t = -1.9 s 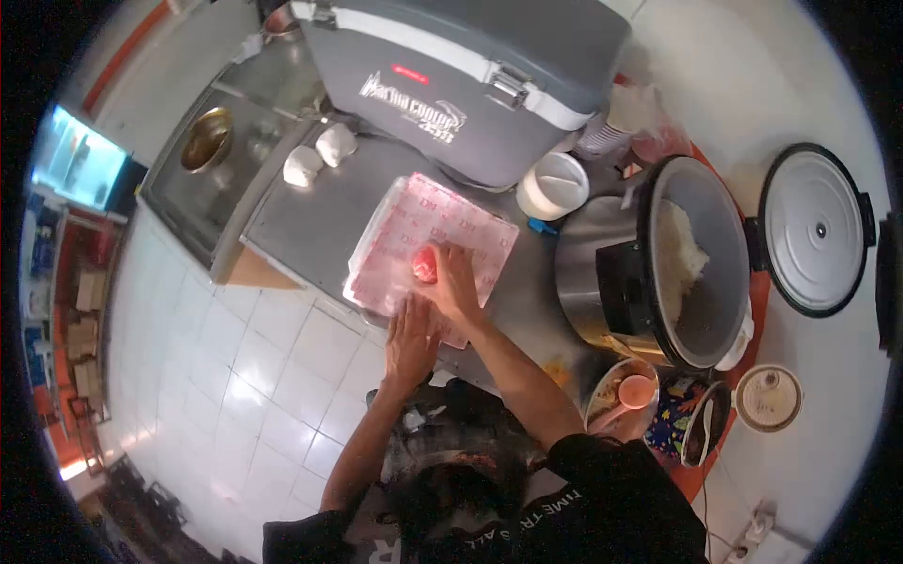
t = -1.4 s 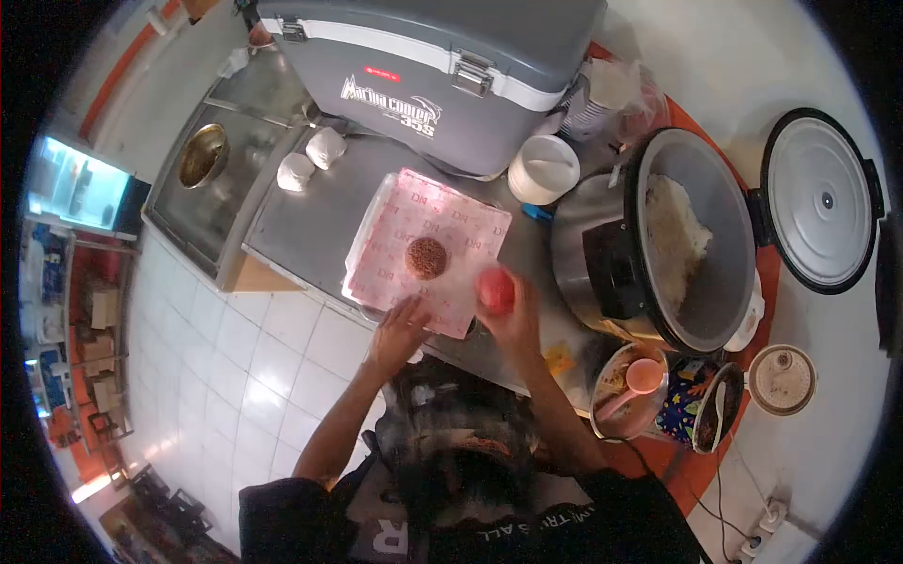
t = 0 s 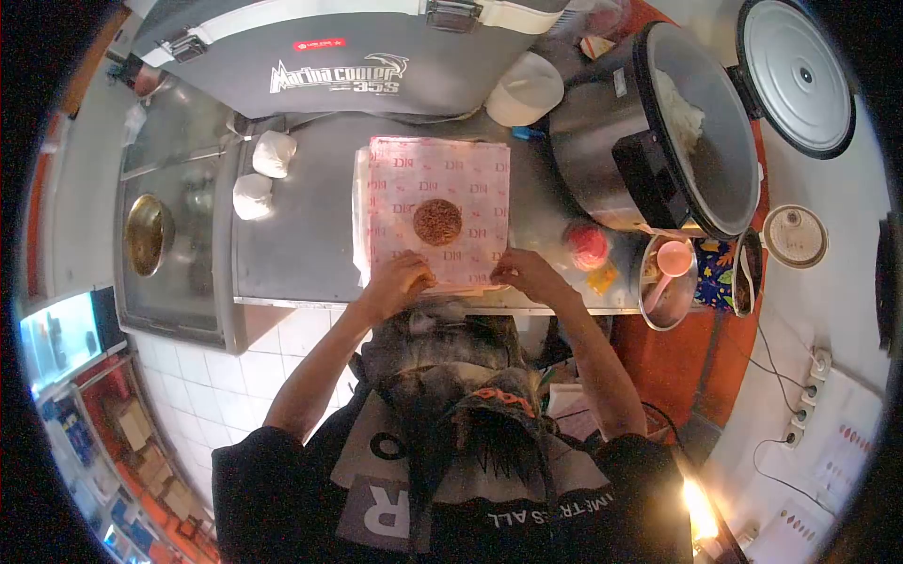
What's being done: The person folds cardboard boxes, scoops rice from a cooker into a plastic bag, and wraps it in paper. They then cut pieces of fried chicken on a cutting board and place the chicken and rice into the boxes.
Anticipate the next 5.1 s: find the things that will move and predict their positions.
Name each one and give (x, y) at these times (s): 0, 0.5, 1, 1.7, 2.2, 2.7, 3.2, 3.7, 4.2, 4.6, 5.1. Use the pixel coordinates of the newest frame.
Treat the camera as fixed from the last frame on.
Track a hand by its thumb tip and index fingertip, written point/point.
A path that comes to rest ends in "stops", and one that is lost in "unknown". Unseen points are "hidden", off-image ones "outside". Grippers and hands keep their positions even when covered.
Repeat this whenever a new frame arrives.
round rice portion with brown topping: (437, 221) (437, 221) (426, 244) (422, 249) (422, 239) (422, 239) hidden hidden hidden hidden hidden
pink printed wrapping paper: (439, 216) (440, 216) (432, 248) (425, 256) (429, 254) (430, 242) (430, 264) (430, 266) (430, 265) (428, 264) (426, 250)
left hand: (431, 284)/(427, 279) (432, 283)/(433, 269) (406, 298)/(410, 288) (401, 276)/(403, 265) (381, 264)/(372, 238) (425, 295)/(430, 261) (422, 300)/(428, 266) (438, 282)/(445, 249) (405, 282)/(412, 251) (381, 275)/(400, 256) (400, 237)/(396, 224)
right hand: (497, 277)/(498, 277) (502, 266)/(505, 260) (494, 295)/(492, 281) (461, 281)/(463, 269) (473, 255)/(480, 256) (444, 196)/(449, 179) (447, 258)/(448, 246) (441, 283)/(436, 260) (439, 288)/(448, 246) (458, 287)/(452, 264) (450, 242)/(456, 231)

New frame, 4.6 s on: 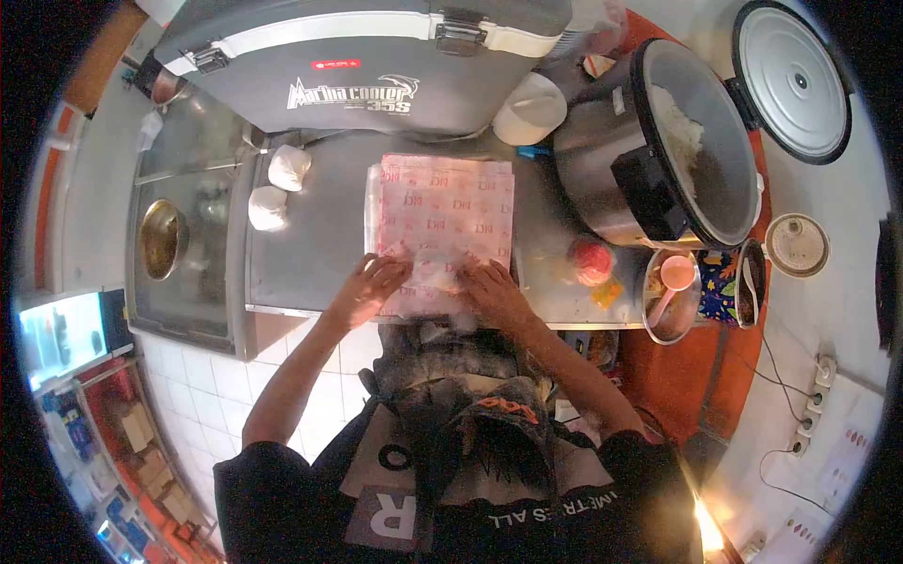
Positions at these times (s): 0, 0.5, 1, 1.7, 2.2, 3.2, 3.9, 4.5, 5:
pink printed wrapping paper: (436, 278) (435, 264) (429, 281) (479, 315) (505, 541) outside outside outside (372, 545)
left hand: (391, 287)/(409, 269) (409, 251)/(406, 238) (406, 270)/(407, 264) (457, 303)/(460, 294) (511, 527)/(514, 524) outside outside outside (441, 520)/(455, 513)
right hand: (465, 300)/(459, 277) (458, 257)/(463, 247) (456, 282)/(462, 268) (493, 320)/(477, 310) (505, 557)/(512, 539) outside outside outside (373, 552)/(370, 546)

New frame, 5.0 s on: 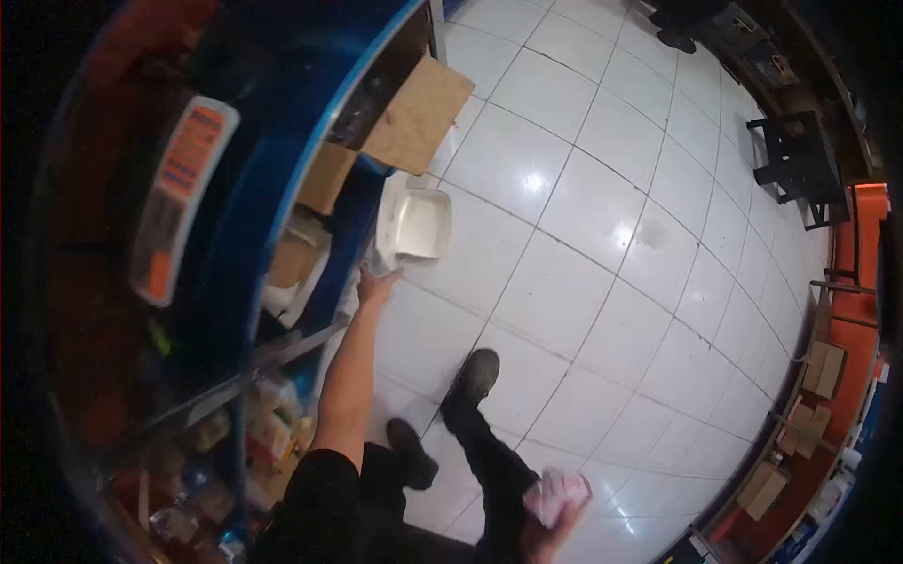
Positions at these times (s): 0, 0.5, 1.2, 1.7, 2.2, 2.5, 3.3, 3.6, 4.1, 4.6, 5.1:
pink printed wrapping paper: (557, 496) (629, 489) hidden hidden hidden hidden hidden hidden hidden hidden hidden
white cardboard takeout box: (416, 224) (503, 334) hidden hidden hidden hidden hidden hidden hidden hidden hidden
left hand: (402, 271)/(366, 264) (405, 361)/(406, 329) unknown
right hand: (572, 502)/(577, 478) (662, 490)/(641, 454) unknown

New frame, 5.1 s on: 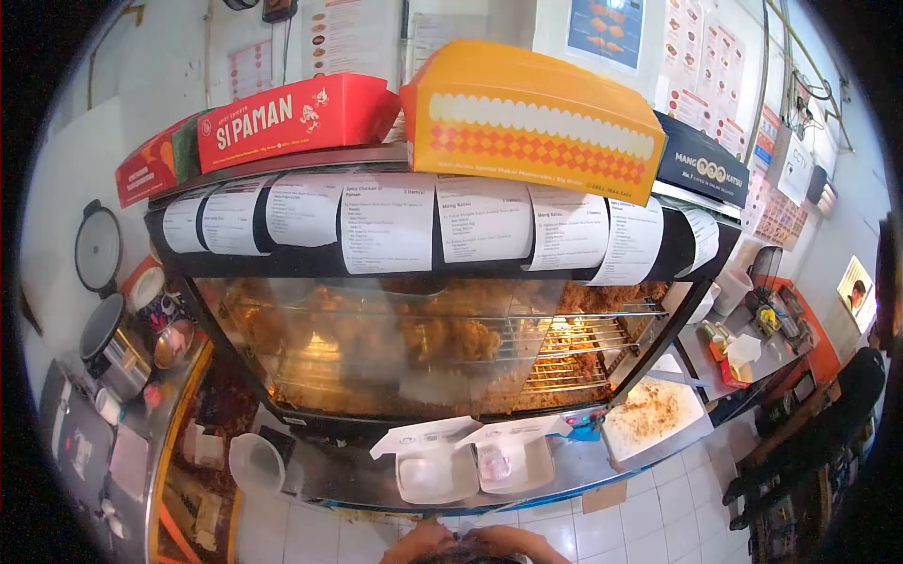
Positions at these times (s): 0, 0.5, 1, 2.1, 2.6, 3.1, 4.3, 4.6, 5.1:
left hand: (457, 548)/(450, 543) (455, 545)/(450, 540) (462, 546)/(455, 533) (455, 539)/(451, 526) (442, 518)/(434, 515) (504, 487)/(499, 461) (567, 511)/(557, 505) (546, 509)/(543, 521) (540, 544)/(539, 542)
right hand: (477, 543)/(470, 535) (467, 546)/(465, 529) (469, 542)/(465, 535) (478, 542)/(468, 531) (480, 524)/(478, 521) (538, 464)/(537, 434) (581, 490)/(578, 495) (579, 511)/(579, 508) (627, 470)/(616, 471)

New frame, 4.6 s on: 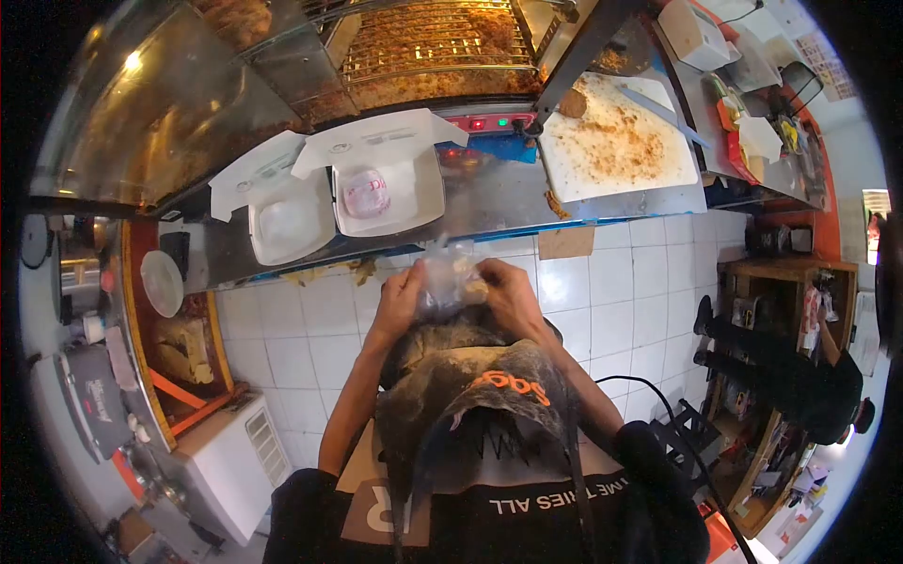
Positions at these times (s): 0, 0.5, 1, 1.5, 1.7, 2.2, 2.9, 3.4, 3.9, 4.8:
left hand: (425, 268)/(428, 285) (430, 319)/(433, 314) (517, 326)/(493, 276) (473, 257)/(478, 260) (493, 267)/(489, 273) (532, 283)/(537, 272) (548, 339)/(562, 330) (525, 345)/(525, 320) (411, 287)/(397, 260) (339, 248)/(323, 232)
right hand: (472, 278)/(477, 272) (551, 225)/(534, 221) (559, 208)/(568, 222) (577, 240)/(606, 230) (513, 289)/(526, 273) (555, 290)/(540, 291) (594, 248)/(570, 220) (556, 94)/(587, 49) unknown

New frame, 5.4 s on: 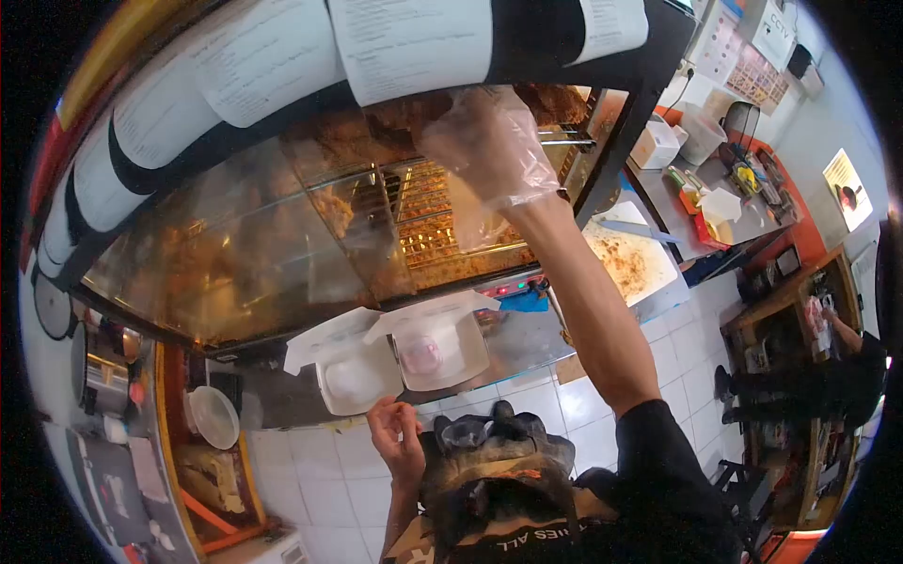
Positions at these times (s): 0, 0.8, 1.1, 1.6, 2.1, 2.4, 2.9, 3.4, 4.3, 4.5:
fried chicken piece: (423, 120) (477, 170) (593, 260) (646, 310) (631, 290) (629, 284) (621, 277) (621, 274) (639, 266) (636, 267)
long kitchen knife: (638, 231) (638, 231) (638, 231) (638, 231) (638, 231) (638, 231) (638, 231) (646, 232) (660, 232) (672, 275)
left hand: (407, 409)/(395, 399) (363, 399)/(352, 388) (349, 402)/(338, 393) (342, 389)/(328, 379) (353, 403)/(336, 396) (352, 401)/(335, 394) (356, 391)/(340, 382) (368, 393)/(358, 386) (628, 281)/(636, 255) (633, 285)/(634, 254)
right hand: (433, 141)/(451, 140) (501, 202)/(511, 156) (611, 293)/(611, 247) (649, 310)/(649, 296) (638, 291)/(640, 280) (631, 282)/(635, 272) (619, 276)/(625, 264) (623, 286)/(641, 267) (670, 259)/(672, 254) (675, 308)/(671, 305)

